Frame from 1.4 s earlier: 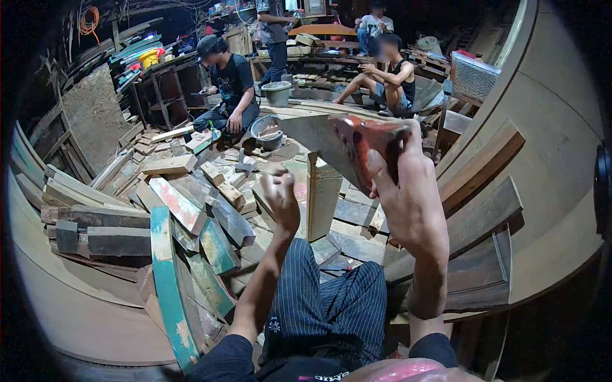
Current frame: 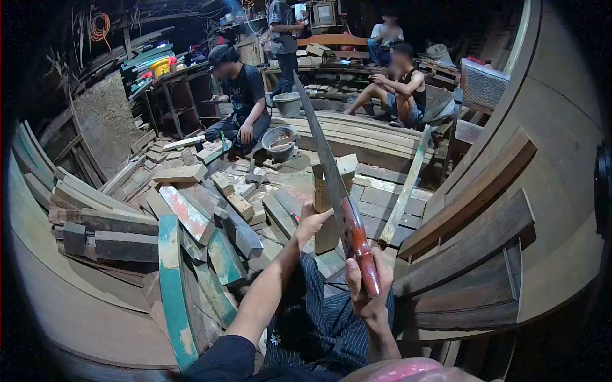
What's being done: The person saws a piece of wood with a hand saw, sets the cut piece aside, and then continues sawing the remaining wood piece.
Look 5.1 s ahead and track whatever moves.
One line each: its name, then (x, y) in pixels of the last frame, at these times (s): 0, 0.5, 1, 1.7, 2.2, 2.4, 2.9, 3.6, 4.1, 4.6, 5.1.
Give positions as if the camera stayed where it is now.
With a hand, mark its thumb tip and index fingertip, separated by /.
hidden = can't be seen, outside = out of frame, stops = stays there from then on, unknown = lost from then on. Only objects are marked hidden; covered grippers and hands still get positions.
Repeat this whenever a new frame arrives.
hand saw with red handle: (339, 196) (351, 205) (353, 202) (341, 197) (344, 211) (352, 212) (343, 210) (338, 217) (331, 210) (337, 198) (340, 212)
left hand: (336, 211)/(337, 205) (335, 219)/(336, 211) (336, 222)/(337, 212) (336, 209)/(335, 202) (330, 199)/(328, 194) (332, 200)/(330, 196) (331, 202)/(330, 197) (333, 202)/(330, 200) (329, 201)/(326, 197) (332, 203)/(330, 200) (335, 204)/(332, 202)
right hand: (348, 261)/(357, 259) (354, 278)/(360, 279) (367, 262)/(371, 261) (348, 267)/(351, 267) (350, 288)/(351, 293) (361, 288)/(364, 294) (353, 285)/(357, 289) (344, 297)/(348, 300) (334, 281)/(338, 283) (338, 265)/(340, 268) (339, 282)/(341, 284)

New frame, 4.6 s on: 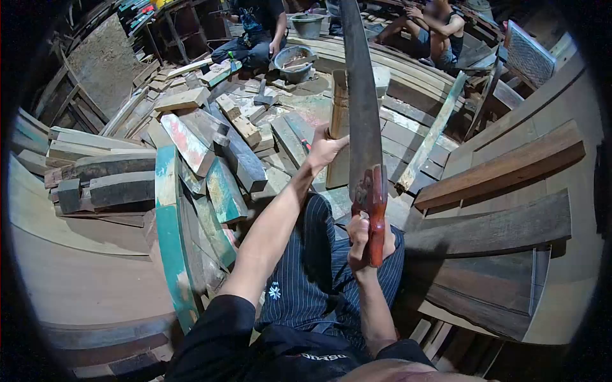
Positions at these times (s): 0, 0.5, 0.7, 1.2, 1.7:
hand saw with red handle: (365, 134) (367, 153) (356, 154) (372, 138) (367, 162)
right hand: (355, 223)/(357, 226) (354, 245)/(356, 248) (338, 253)/(350, 254) (347, 232)/(349, 232) (352, 254)/(356, 255)

